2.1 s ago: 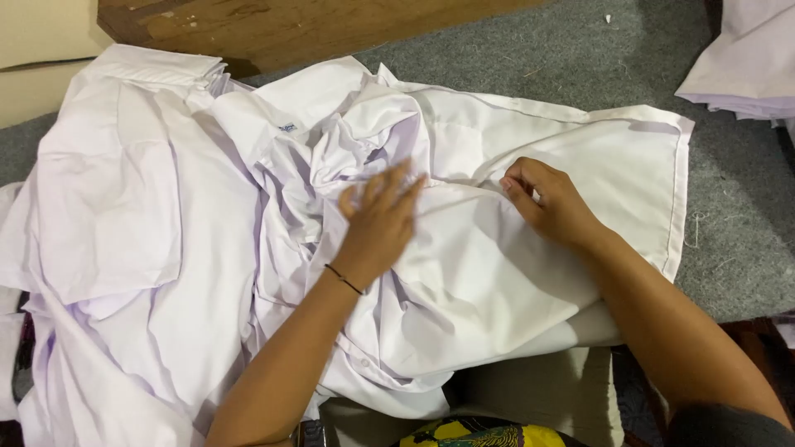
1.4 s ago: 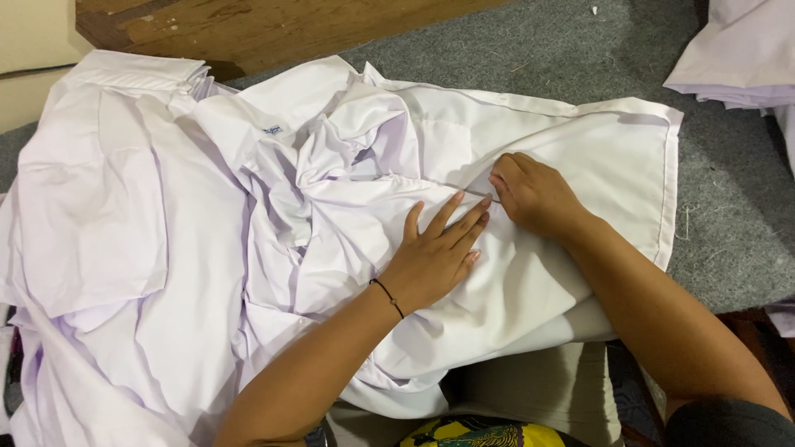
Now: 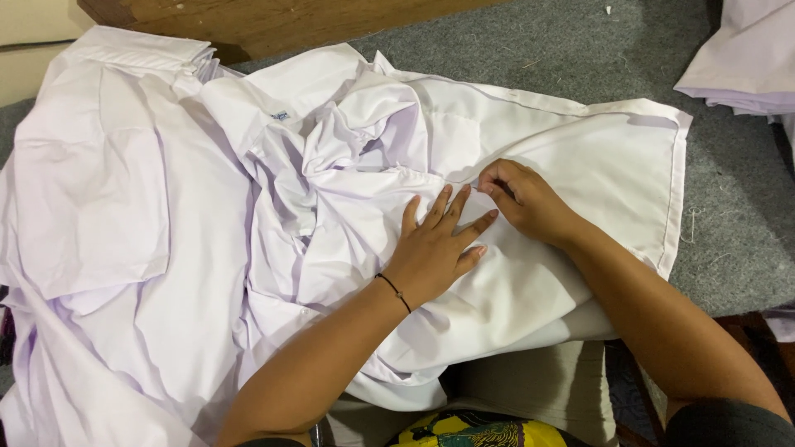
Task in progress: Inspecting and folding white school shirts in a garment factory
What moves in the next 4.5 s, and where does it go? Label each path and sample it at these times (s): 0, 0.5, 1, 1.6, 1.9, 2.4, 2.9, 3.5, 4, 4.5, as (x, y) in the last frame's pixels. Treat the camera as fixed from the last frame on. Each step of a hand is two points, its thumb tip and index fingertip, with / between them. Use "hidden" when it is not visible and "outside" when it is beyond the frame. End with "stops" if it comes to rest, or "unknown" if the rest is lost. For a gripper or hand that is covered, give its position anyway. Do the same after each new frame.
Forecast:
white school shirt: (452, 223) (451, 224) (451, 227) (452, 226) (453, 222) (473, 163) (468, 147) (474, 182) (472, 188) (471, 191)
left hand: (483, 247)/(492, 213) (481, 247)/(492, 214) (480, 250)/(491, 213) (385, 197)/(412, 169) (317, 184)/(316, 174) outside (319, 210)/(340, 183) (315, 258)/(344, 227) (511, 297)/(525, 267) (545, 306)/(560, 261)
right hand: (488, 186)/(486, 188) (515, 154)/(512, 164) (516, 216)/(527, 215) (546, 246)/(559, 226) (603, 213)/(604, 216) outside (507, 263)/(497, 215) (530, 429)/(512, 395) (584, 287)/(589, 289) (594, 295)/(604, 281)

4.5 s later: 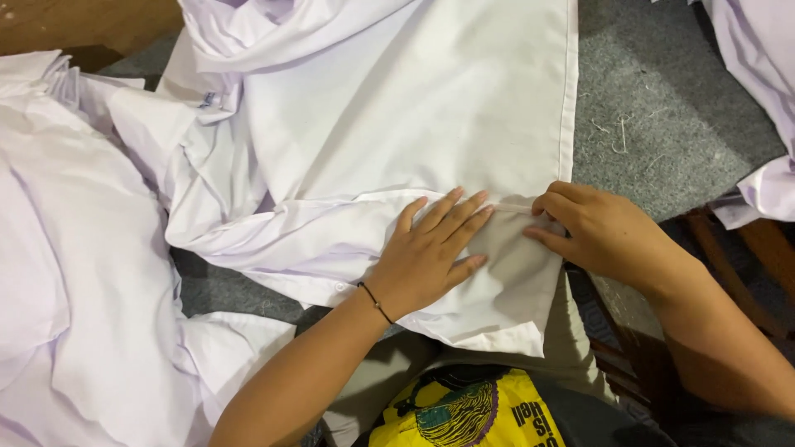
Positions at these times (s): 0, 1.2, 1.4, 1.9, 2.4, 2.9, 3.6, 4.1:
right hand: (530, 235)/(539, 217) (579, 174)/(586, 182) (530, 227)/(535, 198) (548, 182)/(545, 179) (514, 209)/(526, 207) (574, 159)/(592, 186) (588, 148)/(611, 175) (559, 186)/(560, 190)

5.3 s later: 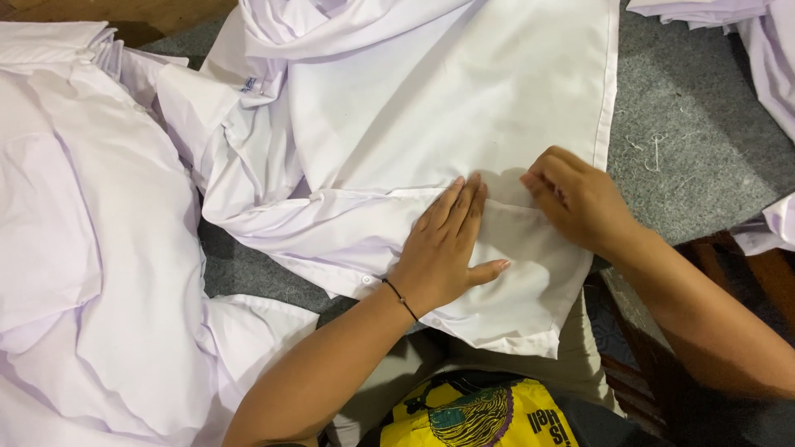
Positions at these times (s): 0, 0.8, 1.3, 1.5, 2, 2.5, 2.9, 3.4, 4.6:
white school shirt: (416, 155) (420, 147) (414, 149) (414, 146) (410, 143) stops
left hand: (507, 266)/(481, 190) (433, 233)/(427, 188) (403, 232)/(406, 214) (365, 211)/(368, 210) (388, 230)/(384, 201) (387, 231)/(384, 198) (390, 231)/(386, 193) (389, 232)/(373, 168) (390, 231)/(377, 170)
right hand: (529, 180)/(534, 188) (473, 207)/(466, 189) (486, 172)/(489, 182) (483, 168)/(492, 177) (408, 208)/(406, 200) (400, 204)/(403, 199) (417, 141)/(416, 140) (402, 199)/(410, 195) (412, 178)/(424, 179)

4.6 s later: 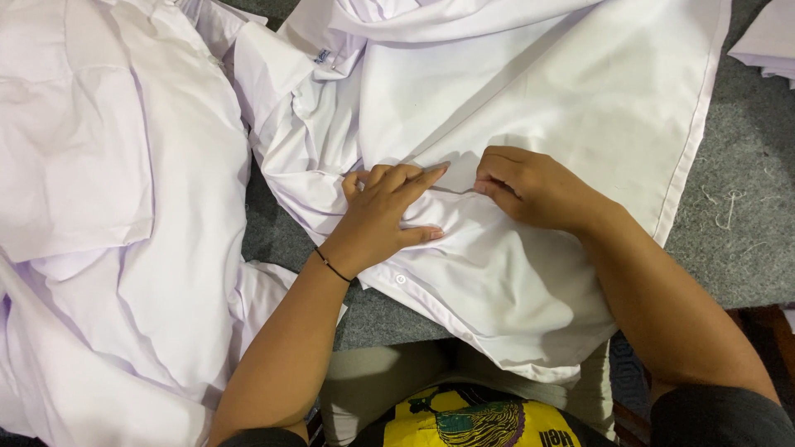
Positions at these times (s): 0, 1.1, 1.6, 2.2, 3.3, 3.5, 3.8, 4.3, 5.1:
left hand: (441, 233)/(440, 168) (441, 233)/(438, 168) (441, 235)/(440, 174) (440, 236)/(439, 174) (440, 235)/(435, 162) (438, 235)/(435, 162) (436, 235)/(434, 163) (437, 236)/(427, 154) (428, 240)/(419, 145)
right hand: (475, 184)/(488, 187) (460, 201)/(465, 199) (481, 162)/(486, 165) (499, 154)/(505, 152) (484, 185)/(492, 175) (473, 194)/(480, 180) (468, 201)/(476, 197) (481, 189)/(483, 178) (472, 187)/(478, 188)

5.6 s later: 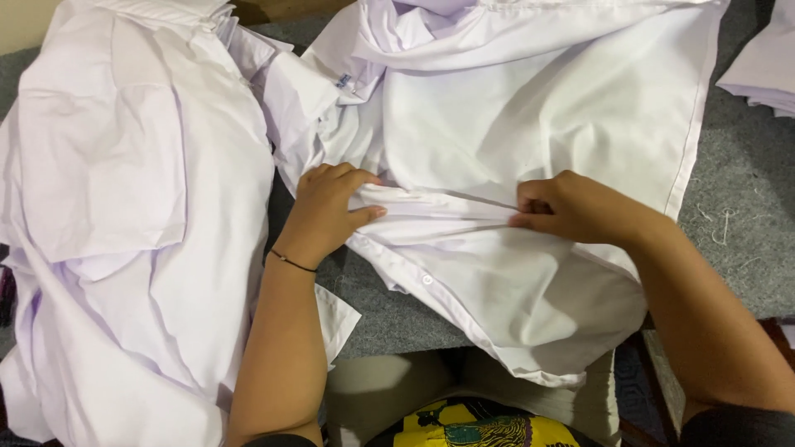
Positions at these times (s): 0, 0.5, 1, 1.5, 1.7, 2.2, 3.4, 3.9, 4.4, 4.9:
white school shirt: (509, 155) (502, 147) (495, 146) (498, 146) (498, 145) (498, 148) (499, 148) (501, 149) (514, 134) (532, 115)
left hand: (379, 213)/(378, 185) (410, 209)/(396, 191) (400, 203)/(396, 200) (405, 202)/(403, 199) (399, 198)/(401, 195) (411, 209)/(408, 197) (409, 201)/(405, 197) (396, 187)/(394, 181) (331, 177)/(285, 135) (348, 177)/(320, 147)
right hand: (522, 225)/(540, 225) (443, 203)/(448, 195) (434, 204)/(440, 203) (421, 200)/(425, 201) (435, 185)/(435, 183) (421, 197)/(416, 193) (425, 186)/(423, 190) (411, 217)/(414, 185) (508, 174)/(500, 166) (494, 127)/(484, 116)

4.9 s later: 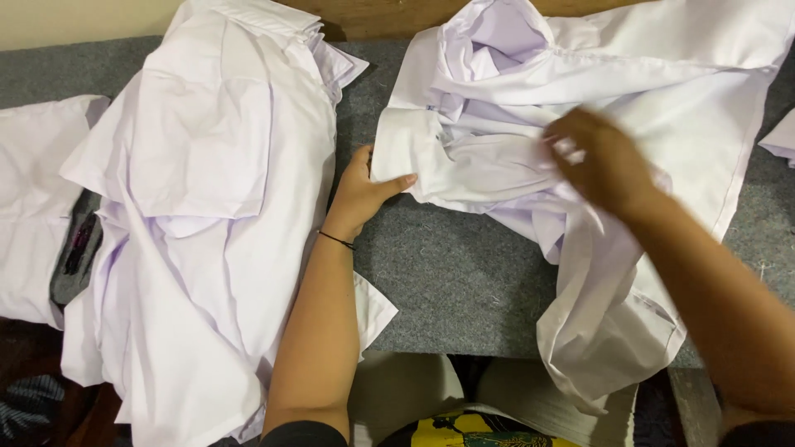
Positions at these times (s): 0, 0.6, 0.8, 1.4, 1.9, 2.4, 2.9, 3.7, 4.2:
left hand: (412, 178)/(388, 150) (423, 161)/(395, 131) (432, 166)/(401, 134) (419, 160)/(387, 132) (428, 162)/(392, 128) (413, 160)/(385, 131) (419, 161)/(387, 132) (435, 169)/(434, 161) (435, 171)/(435, 172)
right hand: (551, 150)/(543, 140) (441, 173)/(440, 167) (449, 166)/(447, 166) (425, 234)/(421, 228) (433, 187)/(435, 182) (432, 207)/(434, 211) (428, 210)/(446, 193) (443, 179)/(440, 171) (445, 188)/(439, 179)

